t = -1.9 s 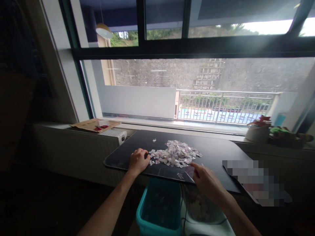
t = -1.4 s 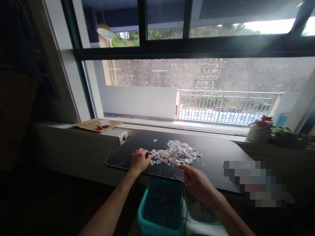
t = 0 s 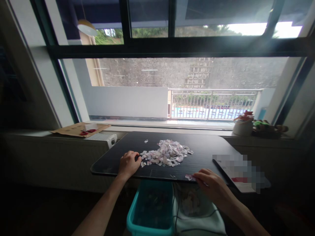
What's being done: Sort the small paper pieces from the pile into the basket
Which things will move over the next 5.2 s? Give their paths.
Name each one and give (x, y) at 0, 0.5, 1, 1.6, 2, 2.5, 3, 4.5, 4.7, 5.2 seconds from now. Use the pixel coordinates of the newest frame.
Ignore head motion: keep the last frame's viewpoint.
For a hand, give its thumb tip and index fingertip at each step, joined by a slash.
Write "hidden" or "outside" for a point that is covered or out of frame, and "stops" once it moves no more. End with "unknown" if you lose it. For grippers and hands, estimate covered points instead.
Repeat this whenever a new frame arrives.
clear protractor with red markings: (191, 177) (193, 179) (192, 177) (192, 172) (187, 174) (185, 162) (186, 157) (188, 160) (186, 161) (186, 162)
right hand: (196, 178)/(192, 180) (200, 182)/(196, 185) (198, 177)/(195, 181) (198, 171)/(197, 174) (191, 175)/(190, 177) (191, 163)/(189, 165) (190, 159)/(189, 152) (193, 160)/(191, 153) stops

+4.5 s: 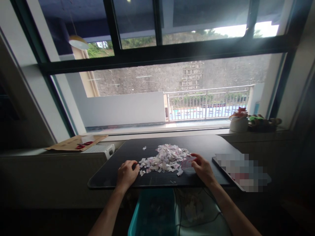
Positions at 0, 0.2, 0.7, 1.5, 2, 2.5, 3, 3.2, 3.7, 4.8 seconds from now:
clear protractor with red markings: (188, 163) (186, 164) (186, 165) (190, 162) (191, 161) (187, 167) (179, 170) (180, 170) (183, 162) (181, 166)
right hand: (193, 162)/(190, 155) (193, 163)/(189, 155) (193, 163)/(189, 156) (195, 161)/(193, 155) (195, 161)/(193, 155) (192, 165)/(188, 159) (186, 168)/(183, 163) (185, 168)/(182, 163) (188, 160)/(186, 157) (186, 165)/(184, 158)

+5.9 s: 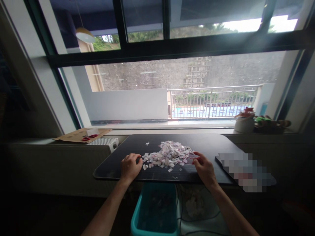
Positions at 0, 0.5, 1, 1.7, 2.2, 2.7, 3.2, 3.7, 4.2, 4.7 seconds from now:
clear protractor with red markings: (189, 159) (189, 160) (192, 160) (188, 161) (185, 160) (190, 162) (190, 165) (189, 170) (189, 173) (186, 167)
left hand: (142, 159)/(142, 158) (145, 159)/(145, 157) (175, 168)/(178, 163) (174, 170)/(178, 165) (146, 157)/(145, 151) (145, 158)/(144, 153) (145, 158)/(144, 154) stops
right hand: (195, 159)/(194, 153) (195, 161)/(193, 154) (196, 160)/(195, 154) (194, 161)/(192, 154) (190, 161)/(188, 154) (194, 163)/(192, 157) (197, 163)/(194, 157) (195, 167)/(191, 162) (195, 169)/(190, 165) (193, 165)/(190, 160)

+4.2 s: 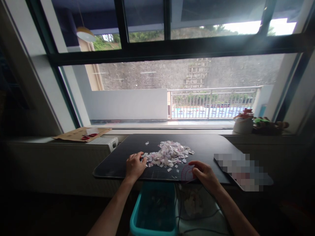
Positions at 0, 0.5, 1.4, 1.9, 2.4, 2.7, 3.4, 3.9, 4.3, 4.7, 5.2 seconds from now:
clear protractor with red markings: (188, 172) (185, 167) (184, 167) (179, 169) (179, 175) (172, 171) (168, 172) (158, 172) (155, 173) (153, 176) (162, 164)
left hand: (145, 158)/(144, 154) (145, 158)/(144, 155) (145, 158)/(144, 156) (145, 158)/(145, 156) (145, 158)/(145, 156) (145, 158)/(145, 157) (161, 168)/(164, 162) (155, 171)/(157, 171) (150, 173)/(152, 172) (148, 176)/(150, 176) (157, 168)/(159, 166)
right hand: (193, 169)/(188, 165) (192, 165)/(189, 159) (190, 168)/(188, 162) (183, 171)/(181, 165) (185, 176)/(182, 170) (178, 174)/(175, 168) (177, 175)/(173, 169) (190, 158)/(188, 154) (195, 157)/(192, 155) stops

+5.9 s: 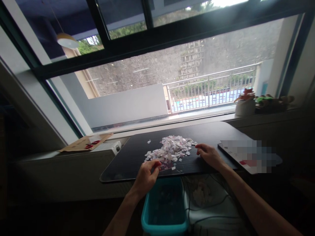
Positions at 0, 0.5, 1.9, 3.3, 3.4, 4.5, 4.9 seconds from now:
clear protractor with red markings: (164, 166) (185, 168) (164, 162) (161, 172) (159, 173) (170, 159) (164, 158)
small white paper piece: (174, 168) (193, 170) stops
left hand: (161, 167)/(162, 165) (178, 169)/(181, 169) (159, 165)/(162, 165) (154, 175)/(157, 174) (152, 174)/(156, 174) (167, 161)/(172, 161) (159, 160)/(164, 159)
right hand: (199, 149)/(195, 148) (199, 149)/(195, 148) (199, 149)/(195, 148) (199, 150)/(195, 149) (199, 150)/(195, 149) (199, 177)/(193, 172) (199, 177)/(198, 184)

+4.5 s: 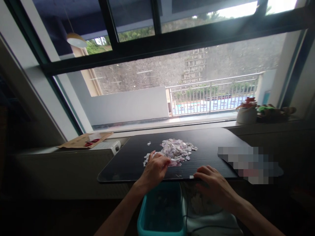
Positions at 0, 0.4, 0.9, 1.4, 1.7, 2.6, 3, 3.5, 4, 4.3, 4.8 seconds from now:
clear protractor with red markings: (170, 163) (164, 161) (164, 161) (164, 161) (172, 171) (185, 163) (179, 163) (180, 166) (175, 172) (173, 175) (179, 161)
left hand: (167, 164)/(172, 165) (159, 163)/(164, 162) (158, 164)/(163, 163) (158, 165)/(162, 164) (169, 169)/(170, 169) (151, 159)/(150, 151) stops
right hand: (198, 183)/(193, 177) (199, 183)/(197, 190) (196, 177)/(194, 180) (203, 191)/(207, 200) (197, 178)/(192, 173) (190, 165)/(188, 167) (183, 164)/(181, 167) (186, 168)/(182, 169) (182, 172)/(179, 175) (180, 176)/(178, 180) (182, 162)/(181, 164)

